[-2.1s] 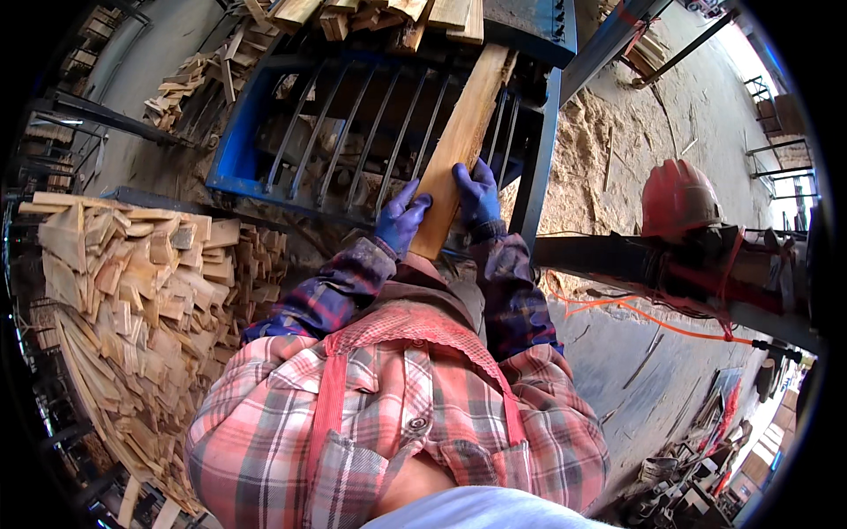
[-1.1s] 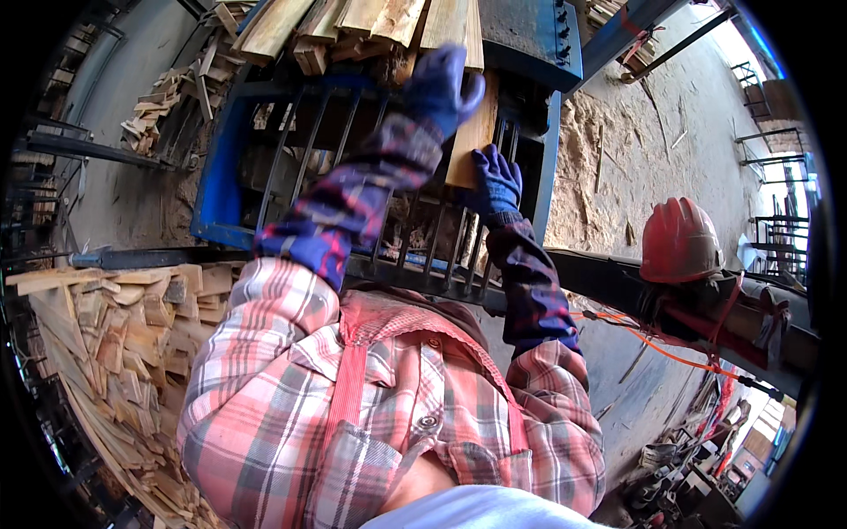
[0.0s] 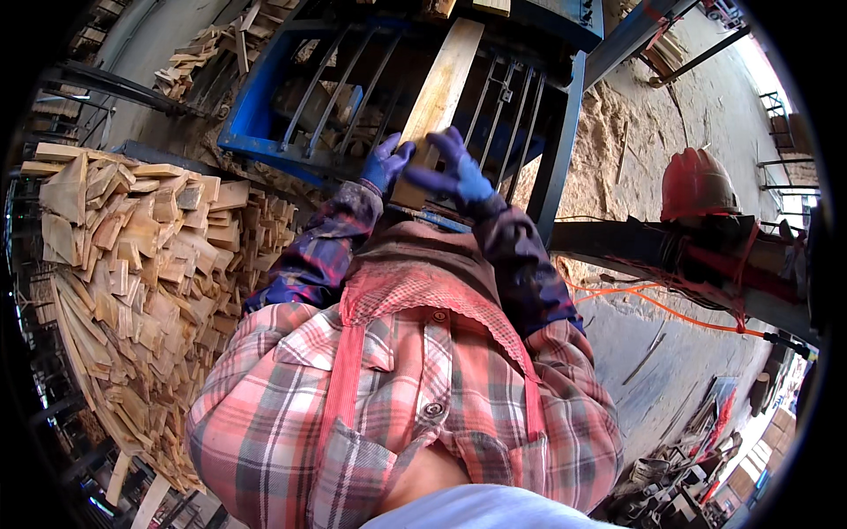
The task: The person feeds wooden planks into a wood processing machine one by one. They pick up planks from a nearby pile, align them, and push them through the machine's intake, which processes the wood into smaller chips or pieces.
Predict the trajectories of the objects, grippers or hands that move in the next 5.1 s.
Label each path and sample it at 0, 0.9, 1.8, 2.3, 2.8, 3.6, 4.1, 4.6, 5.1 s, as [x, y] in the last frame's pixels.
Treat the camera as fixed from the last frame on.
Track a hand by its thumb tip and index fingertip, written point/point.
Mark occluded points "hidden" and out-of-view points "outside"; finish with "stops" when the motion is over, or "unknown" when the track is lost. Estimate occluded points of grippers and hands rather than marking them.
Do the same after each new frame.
wooden plank: [492, 5] outside [438, 104] [441, 70] [454, 37] hidden hidden hidden hidden
wooden plank: outside outside hidden hidden outside [441, 100] [445, 69] [462, 50] hidden
wooden plank: outside outside hidden hidden hidden hidden hidden outside [468, 36]
left hand: [412, 144]/[414, 138] [508, 20]/outside [415, 147]/[404, 134] [417, 128]/[404, 138] outside [419, 142]/[409, 127] [421, 111]/[410, 111] outside [453, 88]/[437, 79]
right hand: [415, 176]/[428, 133] [445, 93]/[464, 78] [405, 189]/[429, 144] [409, 169]/[424, 124] [438, 106]/[458, 69] [435, 107]/[436, 100] [413, 157]/[429, 110] [450, 70]/[466, 61] [463, 68]/[475, 63]

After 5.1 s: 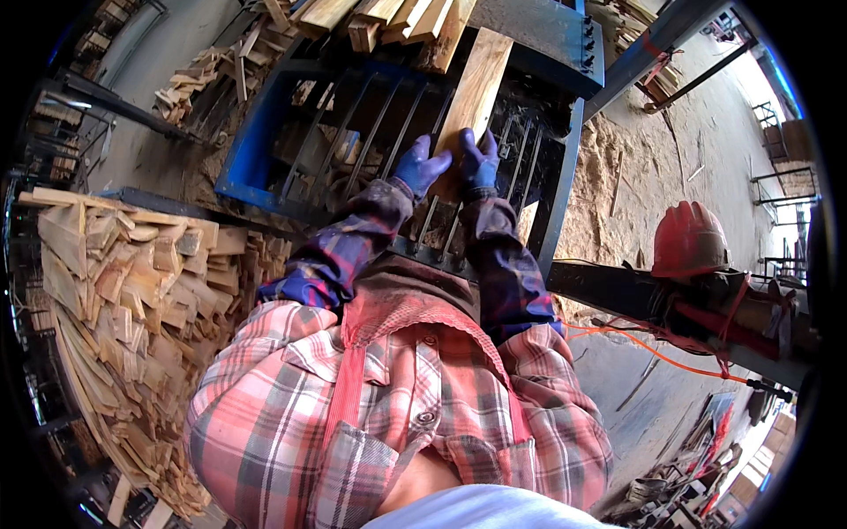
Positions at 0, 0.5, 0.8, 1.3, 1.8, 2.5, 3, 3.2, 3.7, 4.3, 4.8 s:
wooden plank: [471, 106] [456, 114] [462, 99] hidden hidden hidden hidden hidden hidden hidden hidden
wooden plank with bark: [449, 33] [449, 33] [449, 33] [478, 70] [485, 150] [500, 107] [515, 88] hidden hidden hidden hidden
wooden plank: hidden hidden [408, 11] [408, 11] [408, 11] [408, 11] [425, 7] [415, 12] [475, 174] [494, 121] [508, 90]
left hand: [453, 153]/[438, 137] [437, 136]/[432, 139] [447, 131]/[431, 131] [465, 140]/[475, 143] [470, 187]/[454, 173] [478, 169]/[476, 155] [433, 33]/[432, 12] [419, 39]/[414, 31] [454, 207]/[450, 195] [468, 174]/[456, 172] [433, 33]/[431, 16]
right hand: [464, 130]/[476, 121] [425, 180]/[447, 141] [442, 160]/[458, 126] [486, 105]/[491, 92] [456, 226]/[475, 187] [476, 188]/[488, 149] [470, 124]/[480, 112] [470, 115]/[465, 104] [461, 202]/[464, 185] [465, 196]/[485, 163] [473, 143]/[487, 120]

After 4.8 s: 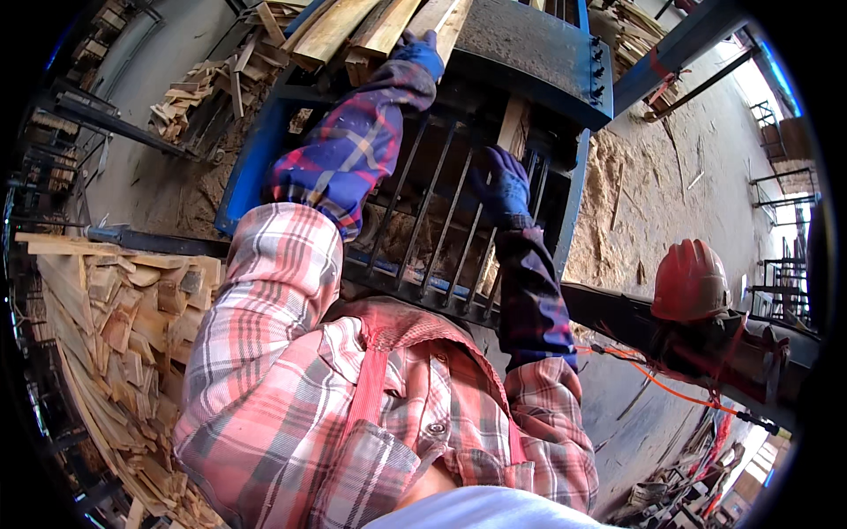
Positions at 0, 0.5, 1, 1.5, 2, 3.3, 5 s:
pale notched wooden plank: [430, 22] [460, 114] [470, 204] [468, 183] [485, 146] [583, 16] [502, 205]
left hand: [432, 55]/[430, 34] [441, 192]/[448, 142] [446, 246]/[441, 229] [444, 227]/[439, 211] [449, 184]/[448, 162] [517, 200]/[517, 172] [482, 277]/[464, 261]
right hand: [474, 173]/[488, 149] [482, 134]/[450, 130] [464, 218]/[458, 205] [462, 212]/[458, 201] [463, 214]/[460, 194] [579, 27]/[603, 25] [489, 297]/[474, 290]

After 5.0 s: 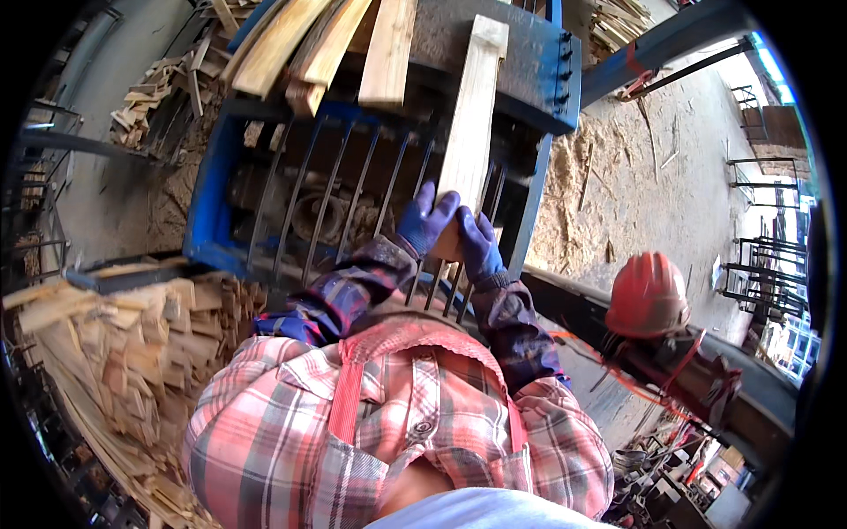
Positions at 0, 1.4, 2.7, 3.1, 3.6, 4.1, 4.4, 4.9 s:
pale notched wooden plank: [471, 132] [461, 162] hidden hidden hidden hidden hidden hidden
wooden plank: [389, 50] [379, 54] [402, 162] [427, 134] hidden hidden hidden hidden
wooden plank with bark: [328, 50] [328, 50] [328, 50] [376, 7] [416, 159] [435, 183] [442, 155] [475, 136]
wooden plank: [278, 42] [278, 42] [278, 42] [278, 42] hidden hidden hidden [327, 11]
left hand: [458, 194]/[441, 185] [433, 99]/[406, 66] [394, 198]/[377, 206] [328, 80]/[320, 39] [386, 283]/[370, 255] [417, 277]/[401, 250] [425, 248]/[415, 245] [307, 70]/[280, 39]
right hand: [465, 209]/[452, 207] [438, 219]/[457, 182] [386, 247]/[400, 209] [394, 171]/[412, 142] [406, 229]/[399, 226] [397, 344]/[425, 303] [409, 303]/[423, 269] [442, 220]/[463, 178]

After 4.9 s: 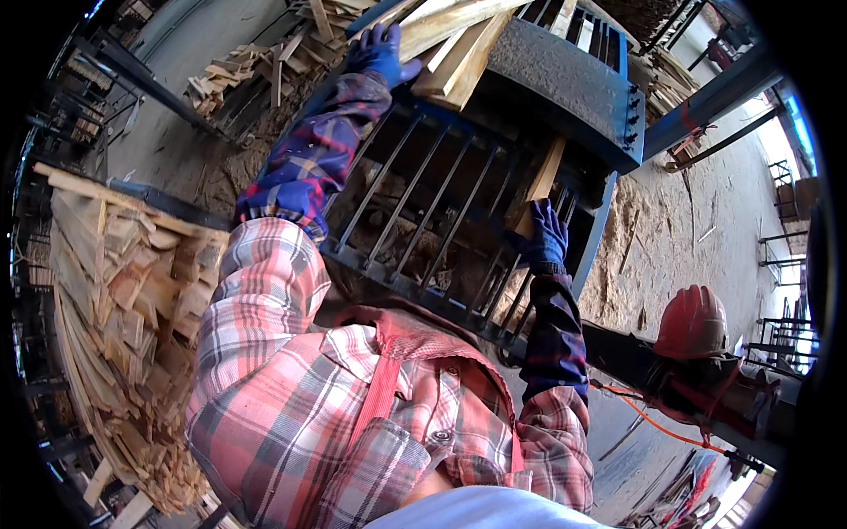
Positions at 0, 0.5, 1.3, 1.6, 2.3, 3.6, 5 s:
wooden plank: [443, 24] [494, 170] [471, 224] [487, 188] hidden hidden hidden
wooden plank: hidden hidden hidden hidden [481, 48] [496, 169] hidden
wooden plank: hidden hidden hidden hidden hidden [453, 77] [479, 212]
left hand: [422, 65]/[405, 31] [451, 258]/[441, 208] [430, 278]/[428, 264] [448, 238]/[443, 230] [481, 112]/[476, 97] [475, 199]/[455, 200] [440, 250]/[434, 242]
right hand: [510, 239]/[536, 203] [506, 175]/[490, 167] [418, 331]/[451, 281] [441, 288]/[465, 247] [509, 143]/[508, 135] [459, 253]/[487, 213] [424, 310]/[451, 268]

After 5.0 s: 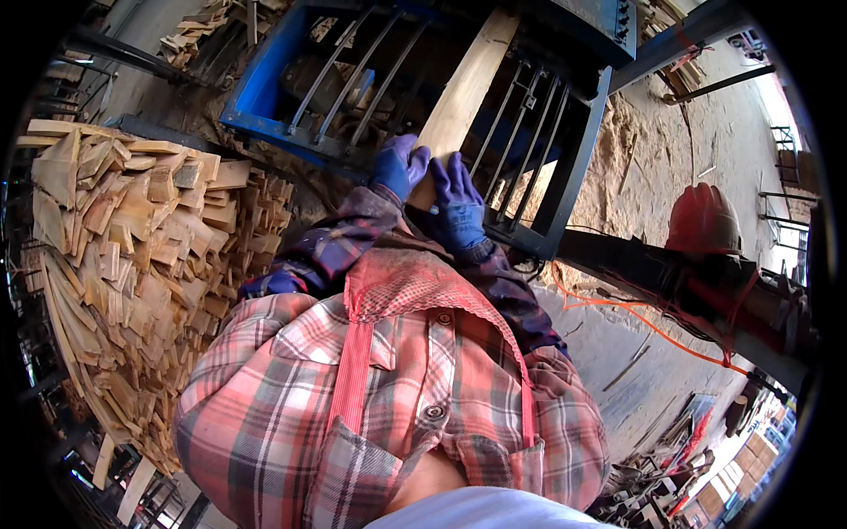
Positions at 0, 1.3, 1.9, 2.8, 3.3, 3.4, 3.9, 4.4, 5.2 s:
wooden plank with bark: hidden [481, 119] [509, 110] [538, 52] hidden hidden hidden hidden hidden
wooden plank: hidden hidden hidden outside [467, 94] [452, 98] [478, 64] [500, 60] hidden
wooden plank with bark: hidden hidden hidden hidden hidden hidden hidden outside [467, 69]
left hand: [424, 147]/[417, 141] [440, 180]/[437, 162] [474, 160]/[464, 143] [426, 31]/outside [433, 147]/[430, 130] [429, 141]/[430, 127] [447, 116]/[433, 124] outside [450, 98]/[440, 88]
right hand: [411, 210]/[437, 161] [474, 138]/[467, 134] [456, 208]/[482, 167] [486, 64]/[494, 60] [469, 104]/[465, 105] [448, 126]/[453, 114] [432, 153]/[455, 117] [482, 102]/[505, 73] [446, 106]/[464, 91]

